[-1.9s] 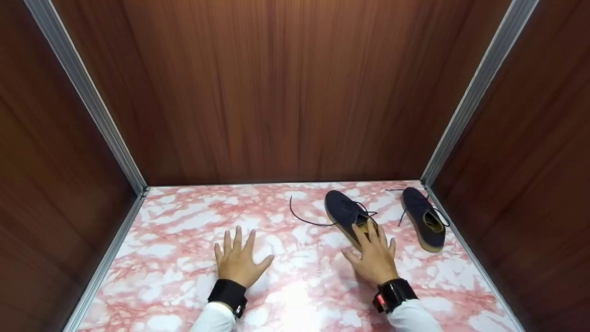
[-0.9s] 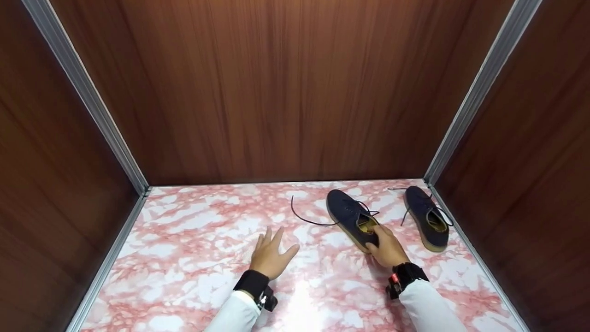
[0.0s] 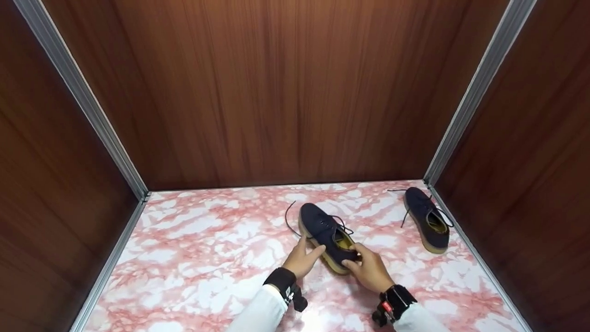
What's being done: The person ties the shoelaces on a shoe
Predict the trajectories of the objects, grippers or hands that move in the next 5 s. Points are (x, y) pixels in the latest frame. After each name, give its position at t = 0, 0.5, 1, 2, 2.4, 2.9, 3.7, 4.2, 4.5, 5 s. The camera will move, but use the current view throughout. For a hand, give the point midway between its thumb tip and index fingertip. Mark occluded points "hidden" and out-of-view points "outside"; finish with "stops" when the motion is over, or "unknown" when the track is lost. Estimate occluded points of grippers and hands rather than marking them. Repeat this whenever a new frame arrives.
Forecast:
navy suede shoe: (327, 237) (314, 241) (305, 243) (304, 249) (300, 254) (294, 257) (293, 257) (295, 265) stops
dark shoelace: (329, 225) (316, 229) (307, 230) (304, 235) (301, 244) (295, 250) (296, 250) (297, 256) stops
left hand: (318, 235) (303, 236) (291, 235) (266, 219) (265, 219) (285, 246) (290, 264) (289, 272) stops
right hand: (349, 254) (336, 260) (325, 265) (321, 268) (311, 278) (305, 278) (321, 256) (319, 256) (313, 256) (312, 260)

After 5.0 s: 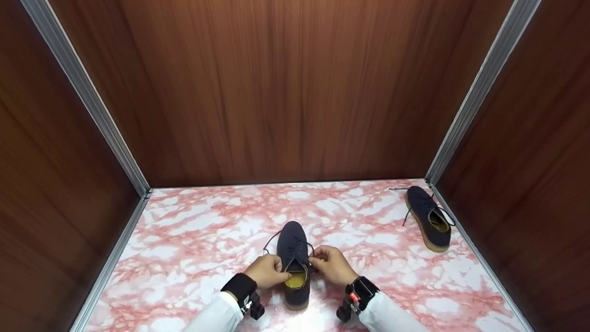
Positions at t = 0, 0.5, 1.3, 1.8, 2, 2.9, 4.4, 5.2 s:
left hand: (289, 272) (282, 253) (260, 225) (263, 227) (265, 227) (299, 221) (297, 233) (304, 233)
right hand: (314, 257) (322, 249) (351, 227) (362, 224) (362, 224) (353, 238) (354, 236) (337, 208)

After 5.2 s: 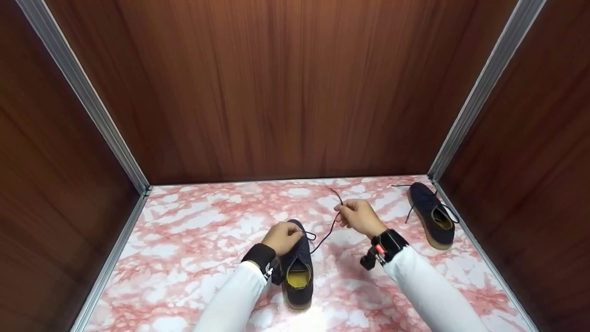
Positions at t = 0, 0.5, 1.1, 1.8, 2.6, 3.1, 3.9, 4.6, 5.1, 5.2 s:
dark shoelace: (305, 249) (306, 238) stops
right hand: (339, 206) (304, 190) (305, 184) (323, 229) (329, 233) (331, 230) (344, 231) (328, 223) (320, 228) (318, 231)

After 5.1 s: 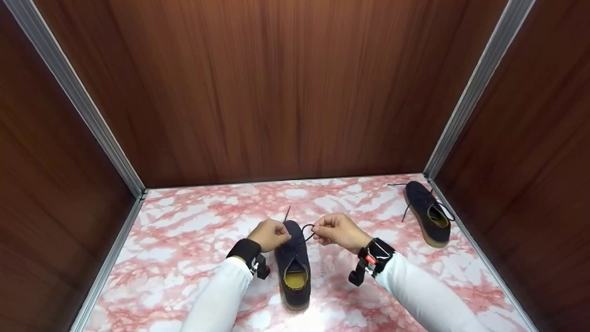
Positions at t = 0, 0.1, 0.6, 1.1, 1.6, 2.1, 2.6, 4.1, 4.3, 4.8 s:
dark shoelace: (301, 239) (300, 239) (296, 246) stops
right hand: (316, 229) (315, 231) (308, 245) (303, 245) (305, 248) (326, 241) (323, 233) (301, 240) (302, 240) (306, 239)

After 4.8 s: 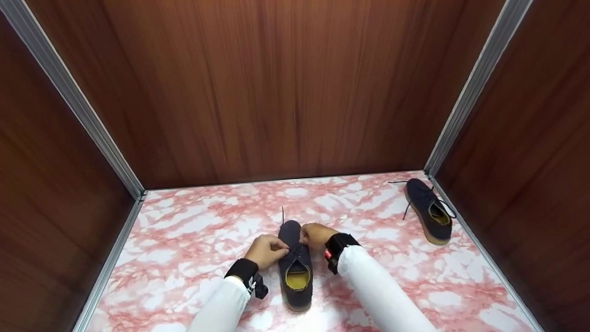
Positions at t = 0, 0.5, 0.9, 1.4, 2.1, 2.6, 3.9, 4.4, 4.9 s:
left hand: (293, 247) (293, 247) (293, 246) (294, 246) (289, 236) (282, 228) (275, 216) stops
right hand: (307, 239) (313, 230) (326, 213) (323, 201) (312, 211) (318, 211) (324, 217) (322, 216) (335, 209)

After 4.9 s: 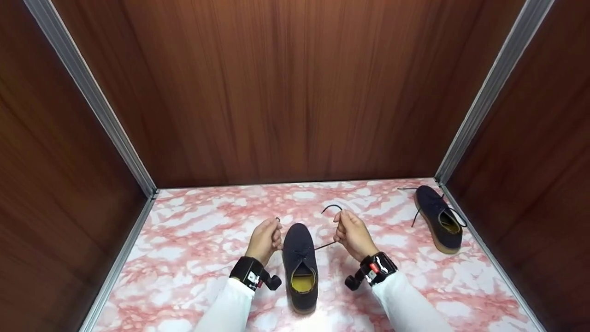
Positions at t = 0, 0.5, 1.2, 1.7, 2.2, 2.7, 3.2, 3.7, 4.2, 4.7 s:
left hand: (284, 221) (285, 225) (285, 227) (281, 232) (278, 237) (277, 238) (280, 235) (280, 234) (283, 244) (284, 257)
right hand: (343, 213) (335, 218) (349, 213) (352, 220) (356, 225) (355, 228) (349, 227) (344, 225) (348, 225) (350, 223)

